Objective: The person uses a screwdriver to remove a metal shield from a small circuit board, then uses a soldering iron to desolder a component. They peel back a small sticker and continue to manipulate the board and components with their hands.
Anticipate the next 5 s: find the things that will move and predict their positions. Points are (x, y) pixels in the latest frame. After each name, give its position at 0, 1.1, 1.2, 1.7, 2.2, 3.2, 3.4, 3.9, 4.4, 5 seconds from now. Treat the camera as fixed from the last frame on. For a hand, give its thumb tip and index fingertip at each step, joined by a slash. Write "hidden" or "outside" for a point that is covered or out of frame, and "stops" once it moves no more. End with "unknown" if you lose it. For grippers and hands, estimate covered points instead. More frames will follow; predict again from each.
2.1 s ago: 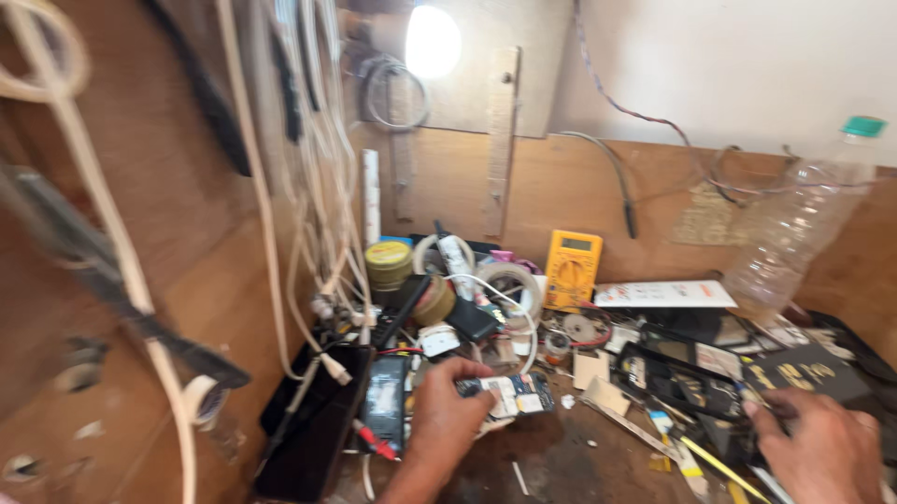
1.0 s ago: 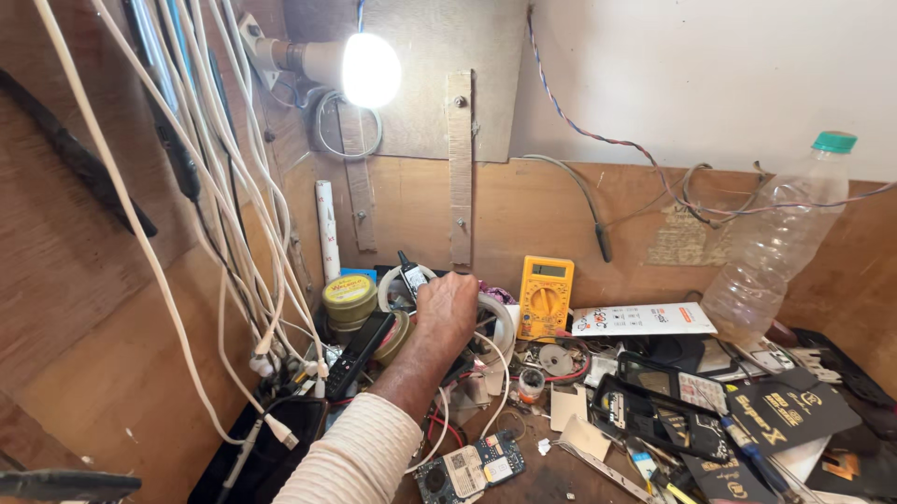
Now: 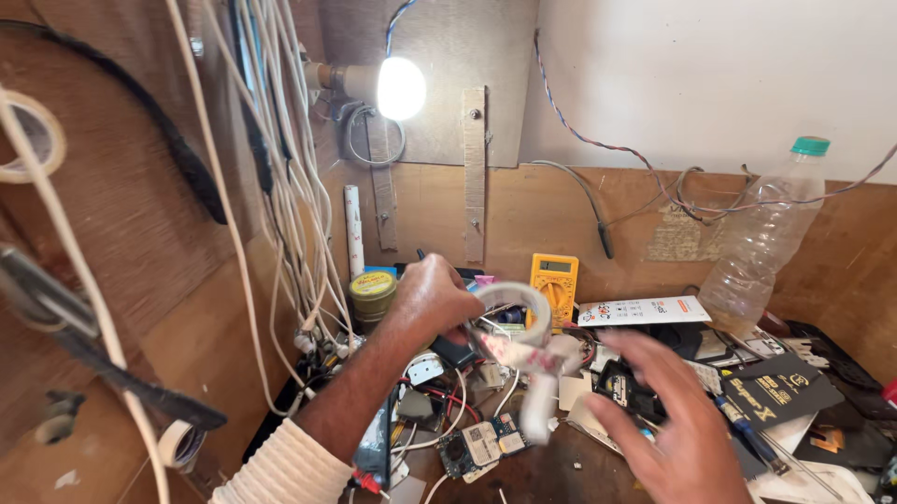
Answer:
white tape roll with red print: (507, 322) (531, 353) (531, 355) (534, 359) (529, 352) (543, 346) (542, 352) (534, 364) (530, 387) (532, 388)
left hand: (473, 308)/(464, 306) (542, 381)/(537, 372) (540, 383)/(533, 374) (544, 349)/(535, 374) (528, 327)/(535, 346) (544, 360)/(554, 357) (544, 373)/(554, 371) (540, 389)/(543, 391) (531, 401)/(539, 394) (528, 403)/(537, 395)
right hand: (591, 405)/(612, 344) (554, 373)/(550, 334) (558, 373)/(557, 338) (561, 355)/(567, 349) (587, 340)/(593, 334) (581, 361)/(583, 349) (556, 368)/(565, 356) (548, 383)/(560, 380) (552, 383)/(550, 381) (566, 390)/(569, 370)

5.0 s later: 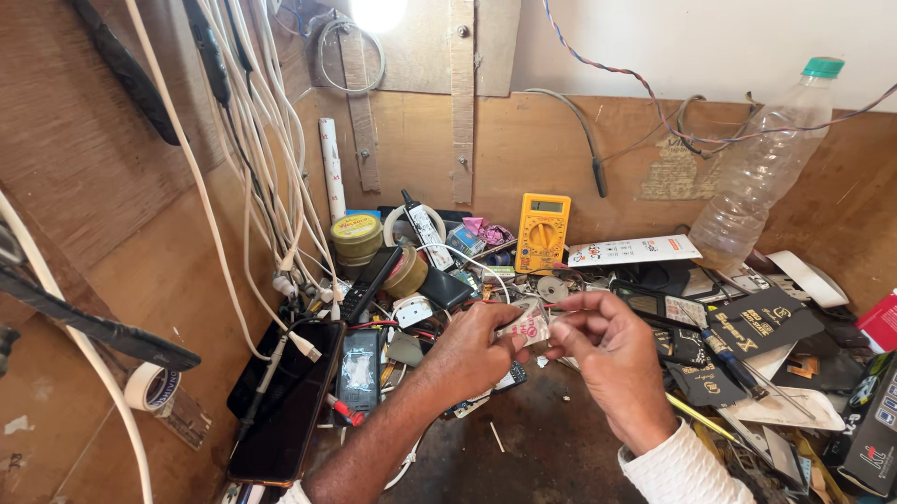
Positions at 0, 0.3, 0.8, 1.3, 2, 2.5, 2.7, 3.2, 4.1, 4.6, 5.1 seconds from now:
white tape roll with red print: (524, 323) (520, 326) (523, 337) (518, 338) (515, 345) (517, 343) (517, 346) (523, 350) (528, 343) stops
left hand: (520, 337)/(529, 330) (518, 340)/(533, 330) (527, 346)/(531, 342) (527, 331)/(521, 334) (529, 337)/(518, 351) (530, 335)/(519, 346) (532, 339)/(517, 348) (543, 342)/(530, 368) (543, 343)/(522, 353) (541, 331)/(526, 339) (543, 333)/(538, 347)
right hand: (557, 324)/(560, 305) (551, 331)/(548, 328) (546, 331)/(546, 334) (541, 330)/(540, 334) (542, 338)/(545, 340) (548, 336)/(543, 337) (544, 339)/(545, 341) (548, 343)/(554, 344) (553, 339)/(554, 340) (554, 330)/(553, 333) (555, 336)/(564, 335)

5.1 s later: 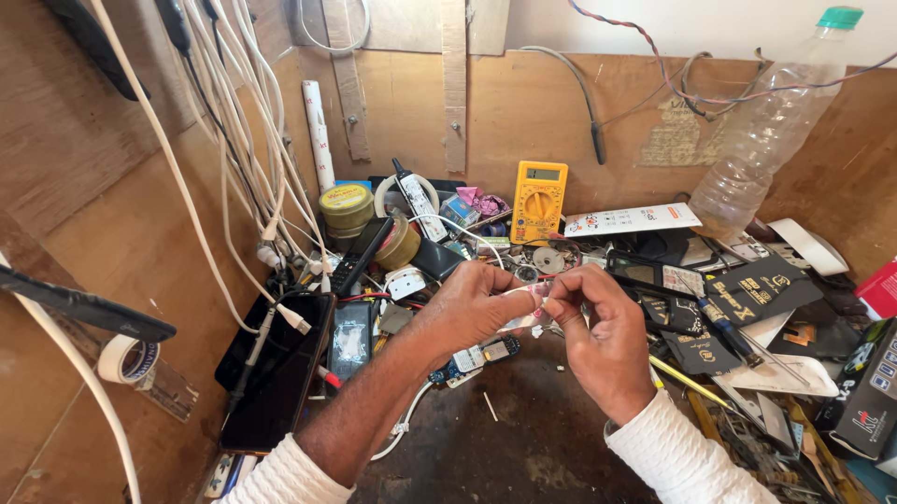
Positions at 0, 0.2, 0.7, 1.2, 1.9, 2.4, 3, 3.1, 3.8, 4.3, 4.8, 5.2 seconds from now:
white tape roll with red print: (520, 307) (520, 303) (523, 306) (520, 311) (521, 323) (518, 324) (486, 172) (486, 171) (470, 209) stops
small piece of tape: hidden hidden hidden hidden hidden hidden (630, 301) (624, 314) (584, 329) (553, 352) stops
left hand: (537, 301)/(532, 316) (534, 291)/(528, 310) (536, 294)/(532, 317) (536, 298)/(531, 321) (532, 303)/(528, 319) (532, 306)/(527, 323) (504, 189)/(489, 184) (501, 188)/(499, 181) (504, 281)/(505, 249) (535, 362)/(532, 347) (537, 363)/(515, 331) (541, 361)/(513, 327)
right hand: (549, 304)/(558, 303) (557, 297)/(559, 293) (558, 306)/(557, 299) (552, 312)/(557, 308) (558, 307)/(564, 303) (553, 314)/(561, 309) (641, 308)/(638, 297) (639, 321)/(636, 310) (592, 333)/(584, 333) (586, 348)/(563, 356) (589, 358)/(569, 360) (584, 355)/(567, 350)

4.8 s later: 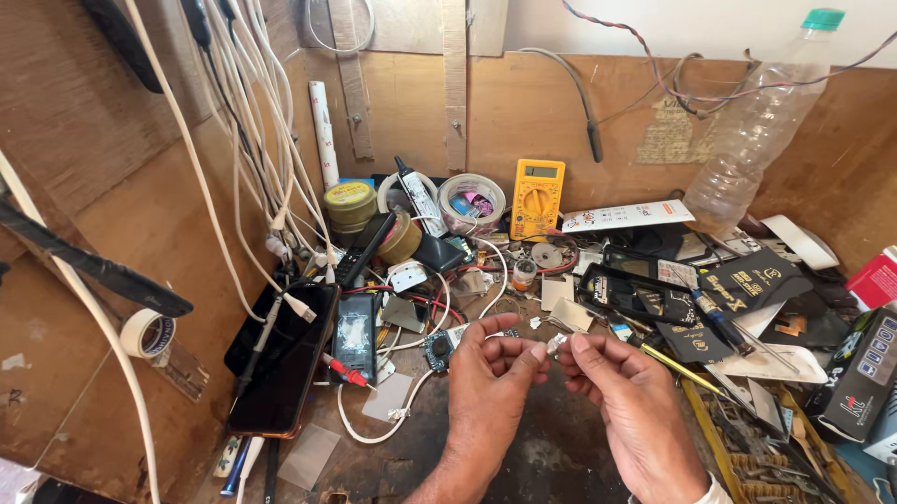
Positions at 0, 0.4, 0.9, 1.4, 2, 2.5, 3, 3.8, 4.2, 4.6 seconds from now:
small blue circuit board: (462, 343) (462, 343) (462, 343) (462, 343) (496, 333) (497, 333) (484, 362) (489, 381) (503, 393) (509, 395)
left hand: (537, 350)/(516, 320) (541, 347)/(514, 316) (538, 364)/(512, 320) (540, 369)/(512, 332) (501, 348)/(484, 313) (491, 357)/(489, 312) (498, 338)/(493, 323) (507, 342)/(520, 352) (524, 357)/(535, 370) (532, 362)/(546, 371)
right hand: (587, 345)/(568, 348) (582, 342)/(566, 339) (564, 355)/(560, 350) (563, 352)/(566, 355) (575, 346)/(569, 351) (572, 345)/(569, 349) (582, 339)/(574, 341) (564, 344)/(560, 338) (557, 353)/(555, 352) (561, 354)/(559, 353)

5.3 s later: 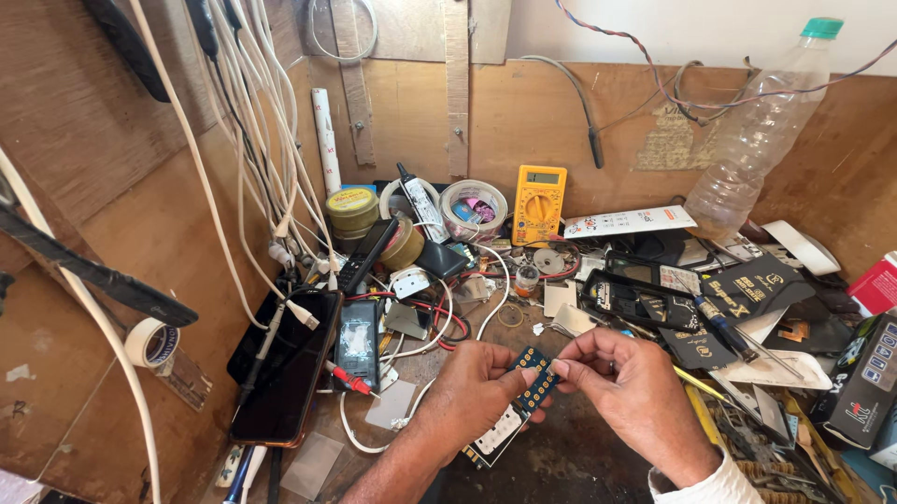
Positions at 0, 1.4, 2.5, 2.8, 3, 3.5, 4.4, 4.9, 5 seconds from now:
small blue circuit board: (512, 406) (512, 417) (509, 408) (515, 410) (515, 413) (528, 415) stops
small piece of tape: (551, 365) (548, 375) (549, 368) (549, 376) (550, 379) (560, 391) (554, 375) stops
left hand: (535, 370)/(546, 383) (540, 382)/(537, 391) (536, 379)/(531, 389) (542, 383)/(543, 387) (547, 387)/(545, 391) (557, 393)/(552, 400) (538, 373)/(550, 388) stops
right hand: (563, 366)/(562, 366) (560, 371)/(553, 371) (584, 367)/(581, 352) (563, 385)/(564, 366) (561, 388)/(561, 372) (567, 395)/(560, 389) (554, 388)/(550, 375) (566, 378)/(552, 377) (565, 375)/(553, 373)

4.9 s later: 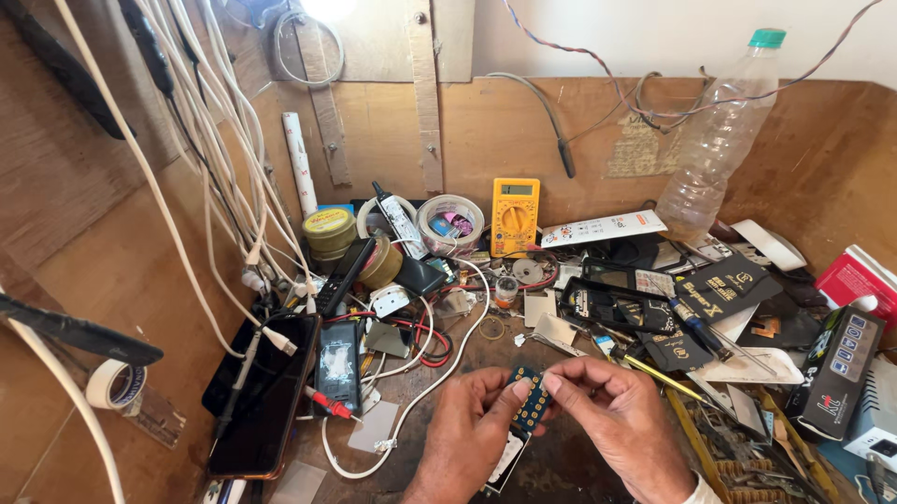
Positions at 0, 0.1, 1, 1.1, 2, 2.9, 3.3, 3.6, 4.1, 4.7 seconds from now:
small blue circuit board: (516, 421) (515, 421) (524, 370) (522, 394) (534, 385) (514, 386) stops
small piece of tape: (547, 381) (545, 380) (549, 368) (559, 393) (568, 436) (540, 434) (541, 437) (541, 436) (543, 434) hidden
left hand: (526, 384)/(540, 393) (528, 385)/(541, 394) (517, 373)/(518, 363) (513, 401)/(521, 379) (487, 378)/(487, 354) (511, 394)/(517, 386) stops
right hand: (551, 385)/(538, 385) (550, 383)/(538, 381) (545, 390)/(549, 375) (554, 396)/(556, 382) (570, 410)/(569, 387) (555, 441)/(554, 426) (553, 441)/(558, 432) (550, 437)/(553, 422) (553, 433)/(558, 426) (548, 428)/(551, 420)

